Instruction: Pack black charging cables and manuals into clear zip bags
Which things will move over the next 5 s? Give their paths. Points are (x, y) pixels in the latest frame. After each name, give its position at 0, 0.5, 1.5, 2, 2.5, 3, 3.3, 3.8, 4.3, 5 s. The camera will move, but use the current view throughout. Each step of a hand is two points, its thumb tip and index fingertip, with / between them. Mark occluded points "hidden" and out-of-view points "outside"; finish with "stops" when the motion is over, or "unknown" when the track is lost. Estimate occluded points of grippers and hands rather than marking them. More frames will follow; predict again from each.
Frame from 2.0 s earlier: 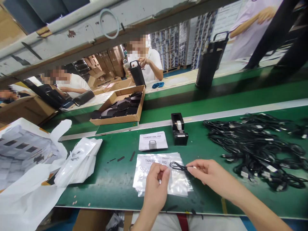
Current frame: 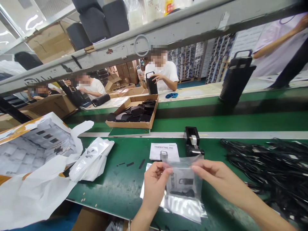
coiled black charging cable: (182, 193) (179, 187) (178, 192) (180, 198) hidden hidden hidden hidden hidden hidden
clear zip bag with manual: (183, 180) (179, 177) (173, 176) (175, 179) (118, 227) hidden hidden hidden hidden hidden
white Thunder Trail Pro manual: (164, 152) (164, 152) (164, 152) (164, 152) (164, 152) (160, 151) (172, 181) (231, 195) (225, 200) (223, 222)
left hand: (171, 167)/(169, 167) (159, 160)/(164, 153) (164, 161)/(166, 163) (169, 168)/(169, 172) (116, 217)/(112, 226) (123, 190)/(132, 191) (162, 178)/(167, 179) (197, 202)/(192, 197) (188, 194)/(193, 205) (187, 201)/(194, 203)
right hand: (191, 165)/(191, 177) (195, 167)/(183, 168) (195, 163)/(196, 168) (175, 168)/(184, 185) (173, 166)/(168, 159) (170, 156)/(168, 162) (186, 182)/(182, 164) (246, 195)/(254, 206) (244, 209)/(252, 222) (234, 226)/outside

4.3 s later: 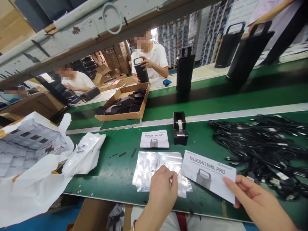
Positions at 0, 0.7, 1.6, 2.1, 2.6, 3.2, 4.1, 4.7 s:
white Thunder Trail Pro manual: (208, 175) (205, 193) (154, 167) (152, 167) (151, 170) (148, 170) (140, 179) (163, 172)
clear zip bag: (159, 171) (159, 171) (160, 170) (160, 170) (160, 171) (158, 172) (140, 175) (161, 173)
coiled black charging cable: hidden hidden hidden (198, 161) (186, 167) (174, 172) (134, 187) (159, 177)
left hand: (175, 174)/(180, 183) (174, 180)/(180, 181) (173, 169)/(176, 174) (171, 170)/(173, 174) (167, 166)/(168, 170) (167, 167)/(169, 172) (139, 174)/(149, 161) (151, 152)/(156, 156)
right hand: (222, 181)/(229, 189) (213, 195)/(219, 208) (191, 166)/(182, 163) (206, 156)/(203, 154) (196, 167)/(196, 167) (174, 173)/(174, 173) (139, 181)/(140, 175) (172, 154)/(177, 159)

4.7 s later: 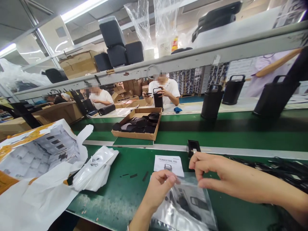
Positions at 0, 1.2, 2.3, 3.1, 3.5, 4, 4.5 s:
white Thunder Trail Pro manual: (190, 200) (191, 194) (181, 189) (184, 188) (140, 191) outside hidden
clear zip bag: (189, 200) (191, 193) (182, 191) (184, 192) (141, 194) outside hidden
coiled black charging cable: (186, 205) (193, 201) (180, 200) (189, 205) (140, 206) hidden hidden
left hand: (176, 176)/(178, 183) (172, 168)/(171, 161) (173, 175)/(174, 177) (177, 177)/(179, 182) (133, 176)/(133, 171) outside unknown
right hand: (200, 182)/(205, 188) (207, 178)/(200, 182) (195, 169)/(196, 177) (183, 182)/(197, 199) (193, 192)/(193, 196) (184, 209)/(177, 206) (173, 174)/(170, 172)

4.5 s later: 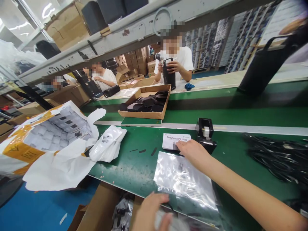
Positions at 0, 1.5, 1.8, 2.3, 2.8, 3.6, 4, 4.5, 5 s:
white Thunder Trail Pro manual: (175, 142) (237, 190) (239, 185) (246, 181) (246, 185) (245, 192) (240, 193) (240, 210) (223, 199)
clear zip bag: (183, 180) (183, 180) (183, 180) (186, 177) (182, 175) (181, 176) (182, 175) (180, 173) (180, 174)
right hand: (181, 150)/(178, 148) (248, 179)/(242, 174) (250, 175)/(242, 177) (255, 178)/(246, 178) unknown

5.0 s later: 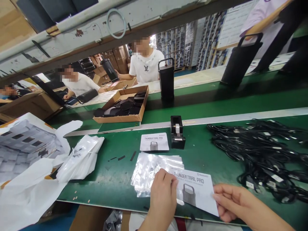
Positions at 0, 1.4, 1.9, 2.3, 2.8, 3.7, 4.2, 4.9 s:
white Thunder Trail Pro manual: (193, 191) (156, 174) (155, 174) (140, 166) (159, 176) (164, 166) (166, 171) (169, 169)
clear zip bag: (158, 175) (168, 175) (166, 176) (106, 177) (118, 191) (153, 169) (155, 171) (157, 168)
coiled black charging cable: hidden (194, 177) (176, 176) (141, 169) (155, 179) (162, 169) (165, 173) (167, 173)
left hand: (172, 179)/(178, 183) (177, 176)/(181, 180) (175, 171)/(177, 176) (128, 146)/(130, 142) (147, 151)/(149, 156) (156, 148)/(157, 150) (159, 152)/(162, 153) (162, 153)/(162, 156)
right hand: (208, 195)/(211, 200) (200, 175)/(201, 175) (183, 172)/(179, 179) (137, 147)/(140, 152) (167, 159)/(177, 163) (171, 149)/(172, 156) (173, 152)/(168, 150) (181, 145)/(173, 138)

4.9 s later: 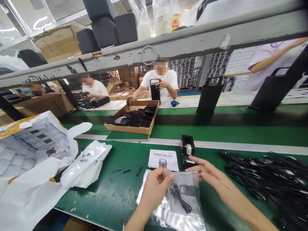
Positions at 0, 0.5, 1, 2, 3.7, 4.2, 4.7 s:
white Thunder Trail Pro manual: (183, 194) (176, 195) (174, 190) hidden hidden hidden hidden
clear zip bag: (182, 193) (175, 194) (174, 190) hidden hidden outside hidden
coiled black charging cable: (180, 199) (174, 199) (173, 197) hidden hidden hidden hidden
left hand: (175, 174)/(174, 177) (166, 173)/(166, 178) (165, 171)/(165, 178) unknown
right hand: (197, 169)/(186, 160) (192, 161)/(191, 161) (196, 166)/(195, 172) (292, 172)/(296, 174) unknown

